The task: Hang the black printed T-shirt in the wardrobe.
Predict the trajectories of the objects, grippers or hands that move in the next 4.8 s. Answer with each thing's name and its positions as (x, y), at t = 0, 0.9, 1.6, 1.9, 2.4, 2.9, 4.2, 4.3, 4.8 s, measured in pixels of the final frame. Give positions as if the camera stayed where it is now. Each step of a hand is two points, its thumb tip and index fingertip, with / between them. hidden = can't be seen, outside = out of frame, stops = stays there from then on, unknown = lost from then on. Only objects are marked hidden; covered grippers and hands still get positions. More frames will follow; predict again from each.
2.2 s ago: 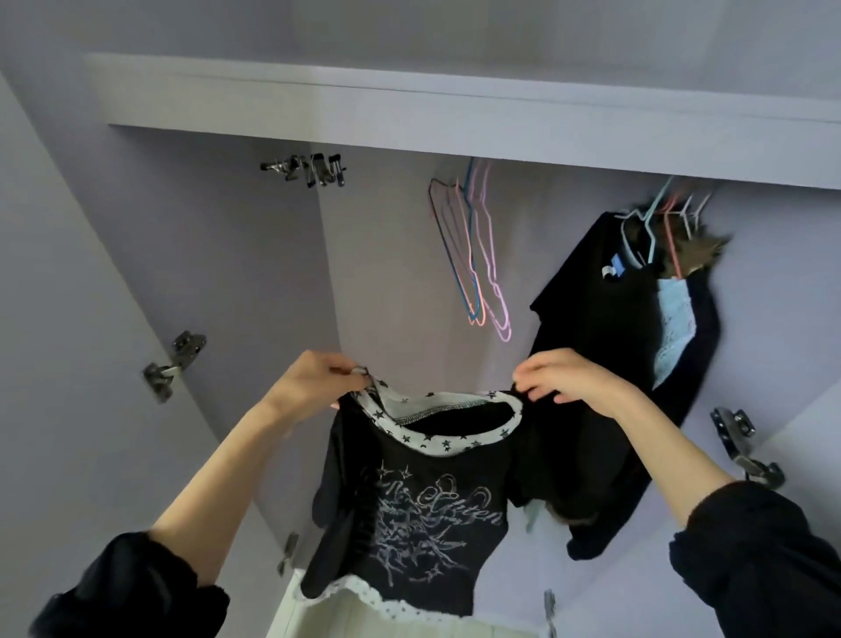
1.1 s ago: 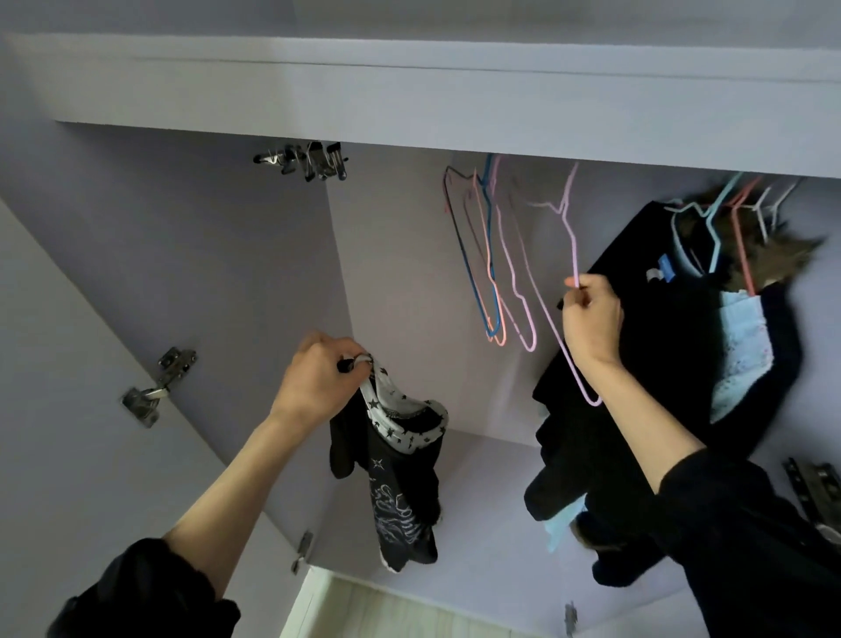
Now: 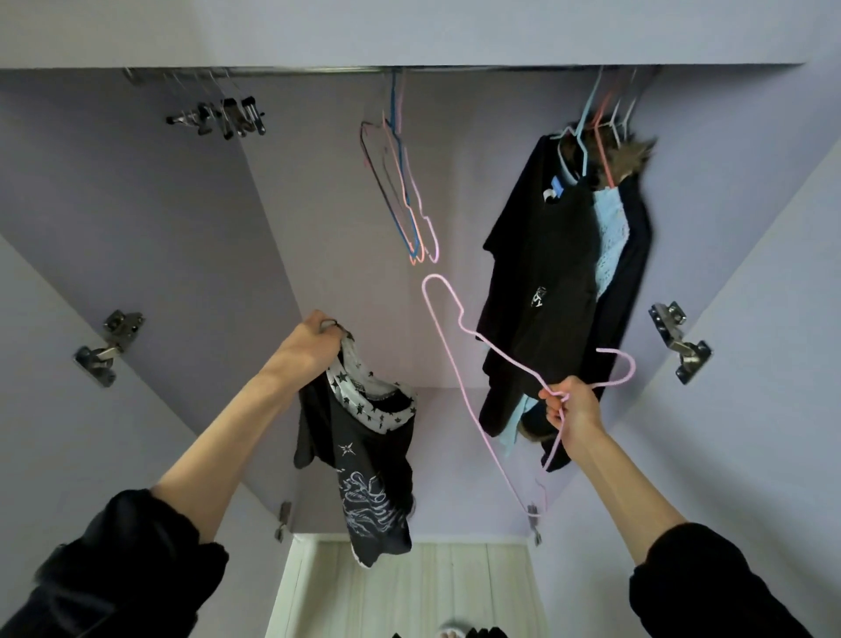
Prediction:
black printed T-shirt with star collar: (369, 468) (351, 469) (359, 431) (381, 426) (392, 454) (386, 428) (374, 424) (377, 427) (469, 443)
pink wire hanger: (523, 401) (397, 345) (400, 332) (386, 317) (398, 300) (353, 286) (359, 277) (358, 281) (436, 305)
left hand: (335, 324)/(344, 325) (285, 322)/(293, 330) (238, 358)/(240, 374) (298, 371)/(296, 363) (283, 350)/(287, 353) (240, 357)/(247, 363) (241, 343)/(256, 340) (245, 346)/(258, 343) (350, 359)/(360, 341)
right hand: (553, 393)/(545, 395) (441, 339)/(451, 334) (402, 318)/(411, 343) (384, 297)/(398, 323) (389, 277)/(395, 301) (487, 275)/(475, 278) (453, 305)/(452, 305) (458, 316)/(452, 309) (538, 340)/(540, 334)

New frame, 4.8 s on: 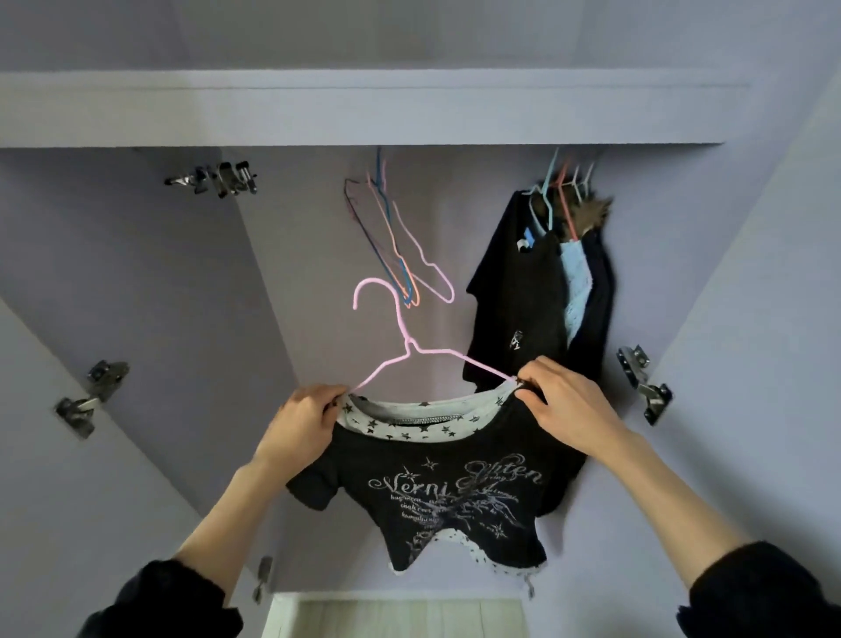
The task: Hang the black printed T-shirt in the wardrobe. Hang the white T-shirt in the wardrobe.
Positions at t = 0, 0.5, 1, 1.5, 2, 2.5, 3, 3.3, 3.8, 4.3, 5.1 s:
black printed T-shirt with star collar: (447, 489) (560, 463) (504, 361) (492, 309) (518, 326) (506, 318) stops
pink wire hanger: (411, 355) (542, 306) (532, 210) (523, 189) (558, 203) (549, 209) stops
left hand: (335, 404)/(346, 386) (424, 330)/(443, 302) (437, 253)/(475, 155) (415, 220)/(477, 133) (424, 216)/(468, 140) (325, 415)/(332, 381) unknown
right hand: (515, 385)/(517, 379) (612, 366)/(619, 361) (556, 290)/(569, 269) (522, 246)/(543, 229) (553, 269)/(582, 250) (375, 397)/(365, 372) unknown

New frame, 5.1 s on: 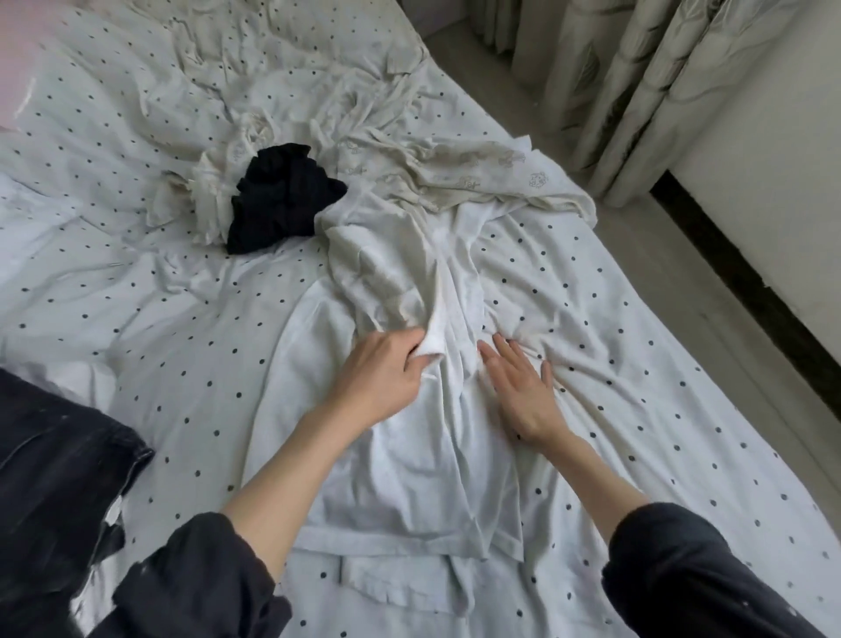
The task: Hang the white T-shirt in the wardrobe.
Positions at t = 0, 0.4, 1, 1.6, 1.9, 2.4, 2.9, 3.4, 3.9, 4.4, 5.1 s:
white T-shirt with pink graphic: (401, 381) (385, 392) (392, 403) (384, 417) (389, 443) outside hidden hidden hidden hidden hidden
left hand: (437, 345)/(411, 364) (426, 462)/(376, 482) (362, 392)/(356, 391) (378, 627)/outside (357, 481)/(388, 420) unknown
right hand: (486, 355)/(476, 342) (373, 356)/(411, 392) (407, 534)/(439, 541) (394, 415)/(404, 416) (438, 486)/(435, 494) unknown

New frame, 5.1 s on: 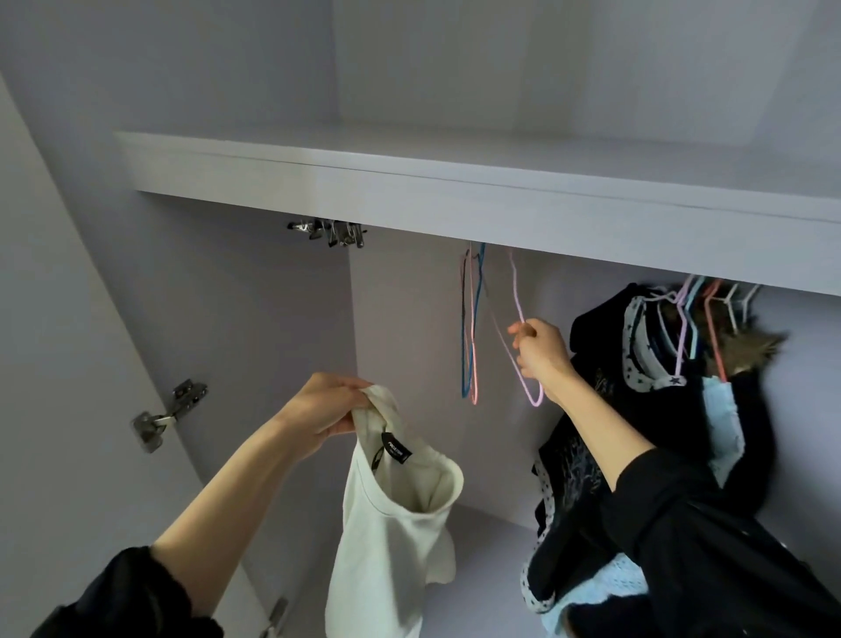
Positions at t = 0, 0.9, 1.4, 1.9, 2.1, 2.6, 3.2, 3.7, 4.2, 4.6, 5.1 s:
white T-shirt with pink graphic: (392, 533) (349, 637) outside outside outside outside outside (351, 636) (361, 600) (353, 581) (338, 607)
pink wire hanger: (515, 322) (524, 514) (550, 599) (576, 480) (476, 467) (549, 436) (551, 440) (444, 478) (456, 462) (445, 473) (436, 500)
left hand: (365, 407)/(386, 403) (353, 459)/(363, 459) (332, 515)/(338, 507) (341, 504)/(355, 506) (336, 495)/(356, 497) (313, 485)/(324, 485) (295, 483)/(305, 480) (278, 432)/(285, 432) (247, 458)/(268, 452) stops
right hand: (525, 331)/(505, 336) (563, 486)/(561, 486) (600, 558)/(566, 581) (603, 477)/(601, 543) (531, 460)/(532, 523) (554, 431)/(563, 481) (550, 436)/(566, 469) (462, 442)/(461, 485) (468, 420)/(467, 464) (447, 440)/(452, 489) (446, 491)/(448, 525)

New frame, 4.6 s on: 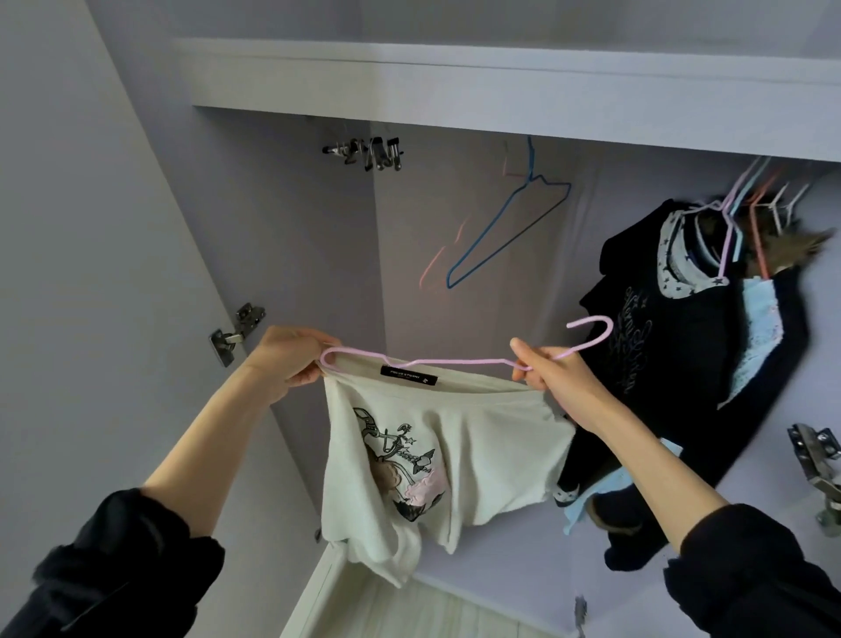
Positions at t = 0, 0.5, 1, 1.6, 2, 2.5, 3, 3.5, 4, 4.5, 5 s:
white T-shirt with pink graphic: (434, 454) (422, 474) (446, 478) (453, 457) (446, 453) (435, 450) (446, 422) (462, 460) (431, 464) (438, 452) (445, 474)
pink wire hanger: (506, 367) (497, 392) (487, 390) (483, 341) (454, 292) (448, 333) (490, 288) (452, 301) (433, 296) (410, 300) (449, 317)
left hand: (325, 359)/(340, 347) (323, 361)/(340, 352) (319, 348)/(346, 347) (388, 371)/(392, 379) (340, 320)/(343, 322) (333, 342)/(343, 352) (373, 313)/(380, 309) (384, 314)/(386, 318) (359, 300)/(362, 310) (338, 315)/(347, 319) (370, 323)/(379, 324)
right hand: (508, 338)/(515, 379) (505, 385)/(511, 409) (479, 383)/(486, 404) (476, 326)/(480, 352) (545, 357)/(538, 364) (571, 316)/(565, 314) (541, 333)/(539, 347) (522, 325)/(531, 347) (585, 366)/(588, 372) (611, 347)/(588, 348) (520, 358)/(513, 347)

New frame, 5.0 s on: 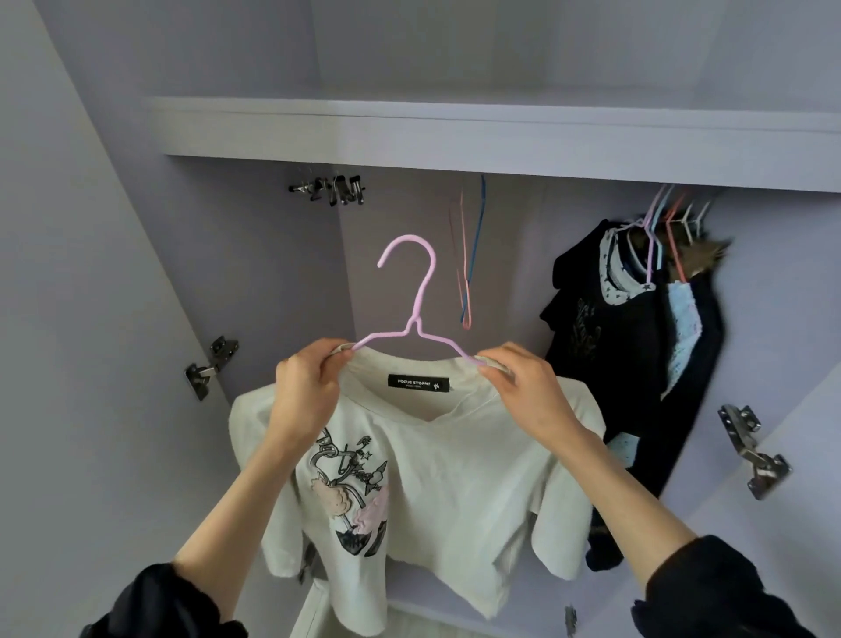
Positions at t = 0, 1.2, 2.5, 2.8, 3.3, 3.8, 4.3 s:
white T-shirt with pink graphic: (420, 480) (426, 503) (491, 533) (536, 533) (569, 458) (562, 397) (560, 385)
pink wire hanger: (414, 334) (409, 357) (486, 397) (535, 391) (593, 324) (609, 243) (614, 234)
left hand: (342, 345)/(351, 345) (338, 377)/(342, 375) (422, 384)/(432, 374) (433, 368)/(451, 347) (491, 247)/(558, 174) (477, 234)/(537, 148) (473, 235)/(538, 147)
right hand: (481, 366)/(474, 357) (546, 394)/(538, 390) (492, 372)/(474, 412) (533, 380)/(518, 399) (587, 317)/(576, 311) (600, 248)/(594, 233) (607, 243)/(607, 231)

